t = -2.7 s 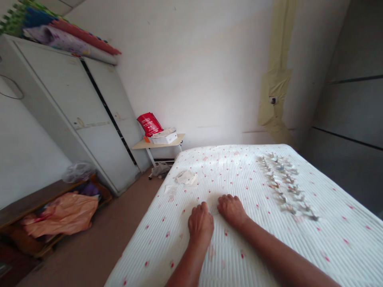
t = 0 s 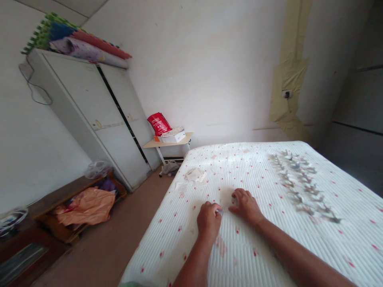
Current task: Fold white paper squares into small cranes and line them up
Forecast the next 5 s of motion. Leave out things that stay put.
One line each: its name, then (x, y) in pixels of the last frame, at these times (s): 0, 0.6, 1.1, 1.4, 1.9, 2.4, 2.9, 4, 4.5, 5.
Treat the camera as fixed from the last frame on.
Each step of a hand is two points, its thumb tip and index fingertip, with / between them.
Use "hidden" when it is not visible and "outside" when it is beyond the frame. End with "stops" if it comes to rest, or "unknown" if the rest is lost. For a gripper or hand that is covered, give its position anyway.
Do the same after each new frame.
left hand: (215, 214)/(220, 211) (223, 210)/(219, 208) (217, 211)/(217, 210) (216, 213)/(216, 210) (214, 214)/(216, 211) (213, 215)/(215, 211) (212, 216)/(215, 212) (211, 216)/(215, 212) (210, 216)/(215, 212) (215, 212)/(215, 212)

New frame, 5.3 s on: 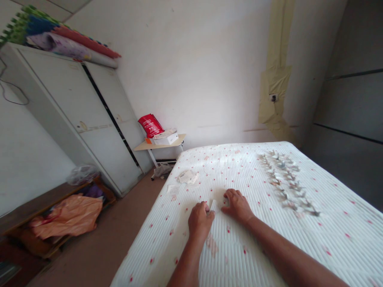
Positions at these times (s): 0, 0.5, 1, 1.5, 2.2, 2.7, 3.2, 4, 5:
right hand: (226, 207)/(225, 200) (226, 207)/(225, 200) (227, 207)/(226, 200) (231, 205)/(227, 197) (235, 204)/(228, 199) (236, 204)/(228, 201) (236, 204)/(228, 201) (225, 213)/(223, 204) (227, 211)/(221, 205)

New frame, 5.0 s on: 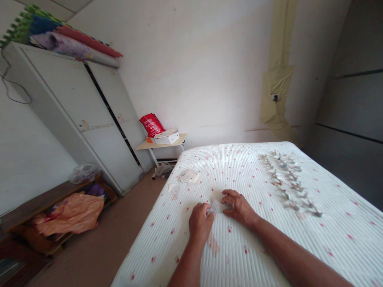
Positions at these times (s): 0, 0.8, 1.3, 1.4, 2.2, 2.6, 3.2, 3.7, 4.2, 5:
left hand: (211, 214)/(211, 209) (209, 215)/(210, 205) (208, 213)/(209, 198) (208, 213)/(210, 196) (210, 212)/(216, 206) (213, 212)/(219, 208) (216, 212)/(218, 215) (216, 215)/(219, 220) (209, 210)/(213, 210) (208, 209)/(213, 206)
right hand: (228, 211)/(222, 204) (228, 209)/(224, 210) (225, 207)/(223, 208) (225, 206)/(223, 208) (227, 204)/(224, 207) (229, 205)/(222, 201) (225, 205)/(224, 209) (228, 206)/(226, 210) (224, 202)/(226, 208) (223, 200)/(225, 202)

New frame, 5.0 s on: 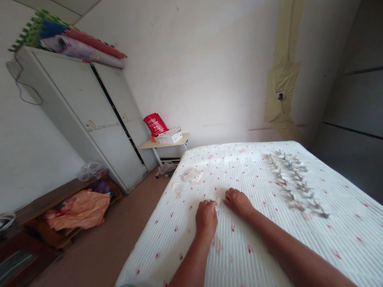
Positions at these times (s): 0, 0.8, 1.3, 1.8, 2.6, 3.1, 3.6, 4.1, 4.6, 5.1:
left hand: (211, 208)/(216, 205) (212, 208)/(216, 204) (213, 207)/(218, 203) (214, 208)/(218, 203) (213, 209)/(218, 203) (213, 208)/(218, 202) (220, 205)/(216, 201) (215, 207)/(216, 201) (211, 209)/(215, 202) (213, 206)/(215, 203)
right hand: (226, 199)/(228, 201) (226, 198)/(227, 199) (230, 198)/(229, 199) (222, 203)/(227, 200) (238, 199)/(232, 196) (230, 203)/(225, 204) stops

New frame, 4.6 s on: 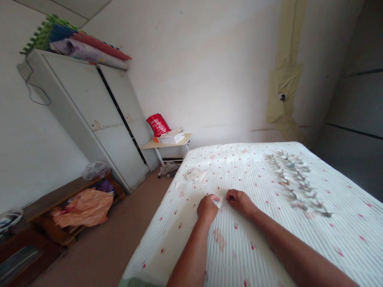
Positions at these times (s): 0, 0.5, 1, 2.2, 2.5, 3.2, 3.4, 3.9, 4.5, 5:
right hand: (233, 202)/(228, 202) (233, 202)/(228, 203) (232, 202)/(229, 201) (233, 204)/(228, 200) (234, 204)/(228, 199) (232, 205)/(229, 204) (232, 204)/(228, 202) (233, 205)/(222, 196) (233, 204)/(228, 204) (230, 201)/(228, 205)

